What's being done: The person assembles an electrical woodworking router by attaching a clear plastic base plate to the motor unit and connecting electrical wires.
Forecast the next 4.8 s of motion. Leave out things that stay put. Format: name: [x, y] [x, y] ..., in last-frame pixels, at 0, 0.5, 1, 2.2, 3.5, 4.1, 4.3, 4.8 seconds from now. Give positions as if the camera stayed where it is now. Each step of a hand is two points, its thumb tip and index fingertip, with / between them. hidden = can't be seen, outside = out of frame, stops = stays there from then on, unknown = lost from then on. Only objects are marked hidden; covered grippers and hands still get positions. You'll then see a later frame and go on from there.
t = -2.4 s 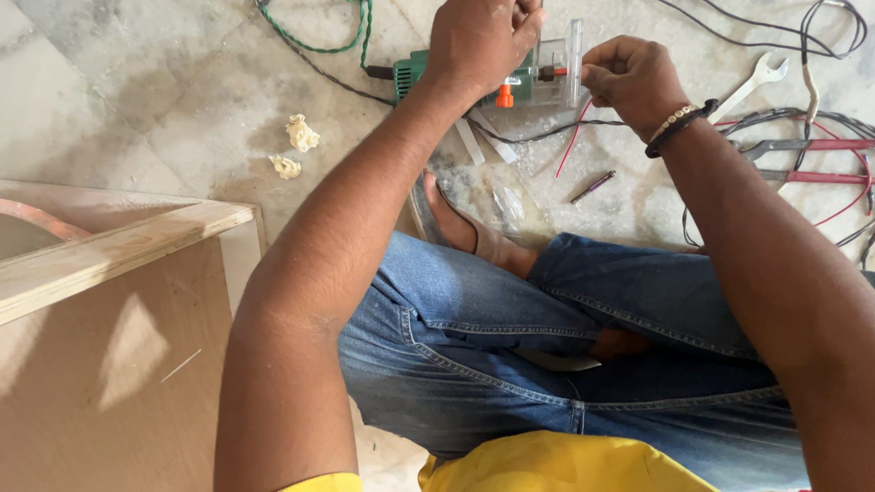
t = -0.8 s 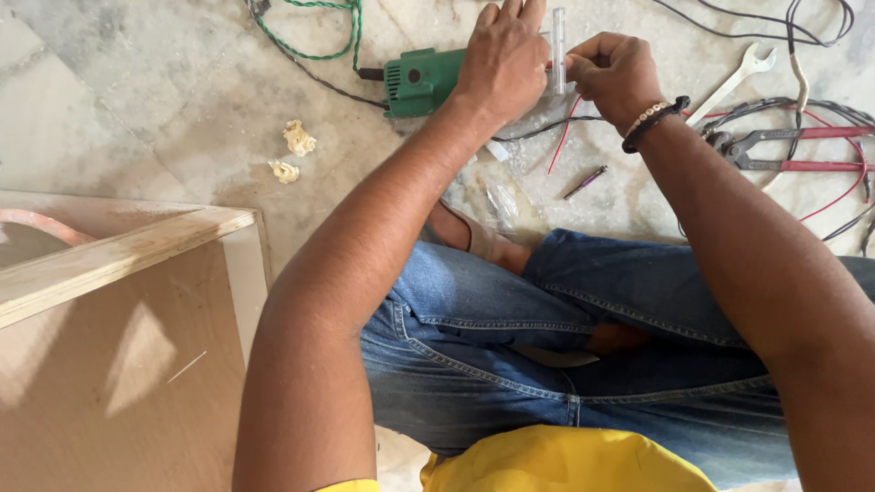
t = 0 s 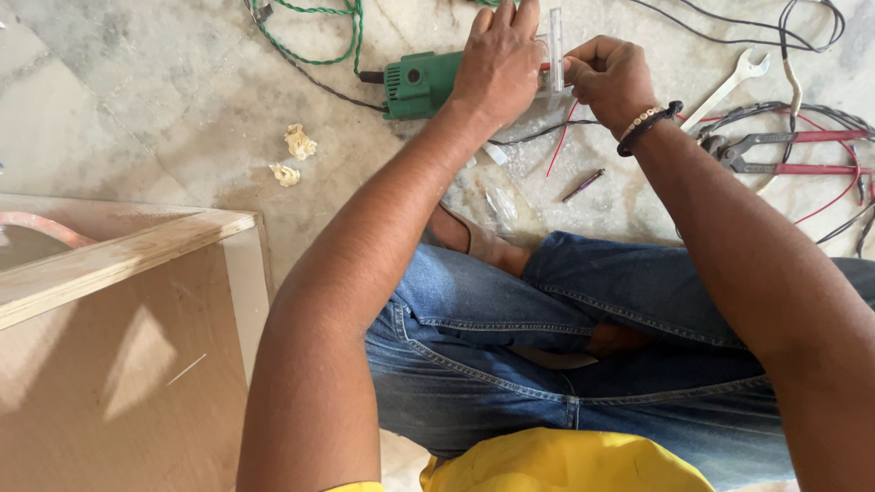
left hand: [527, 59]/[526, 59] [525, 55]/[535, 38] [531, 60]/[533, 49] [531, 62]/[529, 57] [534, 45]/[532, 35] [534, 60]/[529, 28] [537, 64]/[533, 17] [548, 65]/[541, 59]
right hand: [561, 63]/[568, 69] [562, 64]/[567, 70] [562, 65]/[567, 71] [561, 63]/[567, 72] [575, 72]/[578, 66] [510, 135]/[553, 66] [502, 150]/[543, 85] [587, 90]/[589, 85]

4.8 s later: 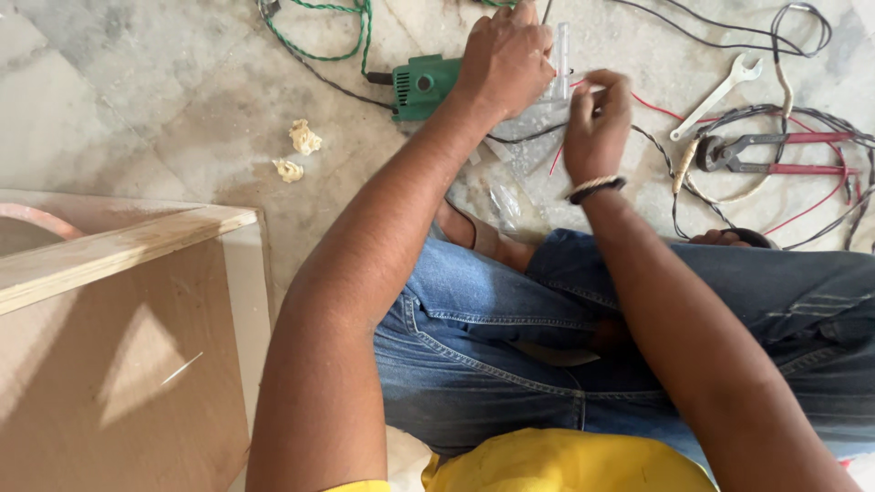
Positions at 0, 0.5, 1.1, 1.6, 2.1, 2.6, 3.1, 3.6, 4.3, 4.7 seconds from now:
thin metal wrench: [547, 14] [536, 20] [534, 21] [535, 19] [532, 22] [531, 25] [532, 25] [530, 26] stops
left hand: [545, 61]/[538, 55] [540, 60]/[531, 51] [540, 56]/[530, 45] [535, 56]/[530, 47] [536, 65]/[526, 66] [538, 61]/[530, 58] [542, 67]/[528, 65] [527, 61]/[528, 55] [531, 53]/[535, 52] [533, 80]/[531, 53]
right hand: [583, 87]/[585, 82] [565, 63]/[558, 69] stops

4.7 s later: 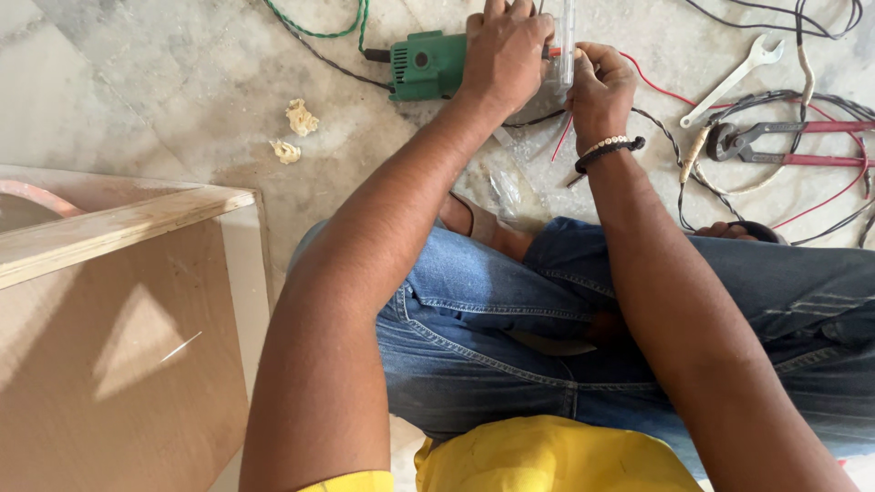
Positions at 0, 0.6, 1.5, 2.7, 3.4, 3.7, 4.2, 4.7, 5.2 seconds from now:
red router bit: [558, 52] [558, 47] [557, 49] [561, 52] [555, 53] [554, 52] [557, 51] [583, 46] [580, 53]
left hand: [545, 62]/[545, 33] [539, 56]/[543, 32] [538, 59]/[542, 30] [552, 49]/[548, 35] [547, 66]/[542, 45] [544, 50]/[548, 35] [543, 43]/[543, 35] [539, 75]/[539, 45] [537, 74]/[538, 45]
right hand: [575, 50]/[569, 52] [576, 46]/[570, 49] [574, 48]/[568, 51] [574, 50]/[570, 47] [570, 53]/[565, 52] [571, 54]/[565, 51] [575, 51]/[570, 50] [599, 45]/[593, 44] [593, 50]/[585, 51]

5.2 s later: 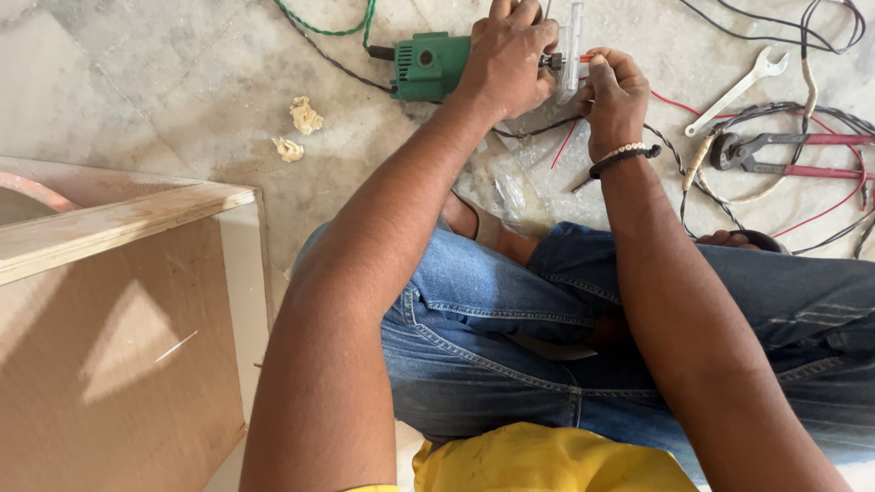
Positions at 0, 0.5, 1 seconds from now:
red router bit: [585, 59] [577, 61] [563, 62]

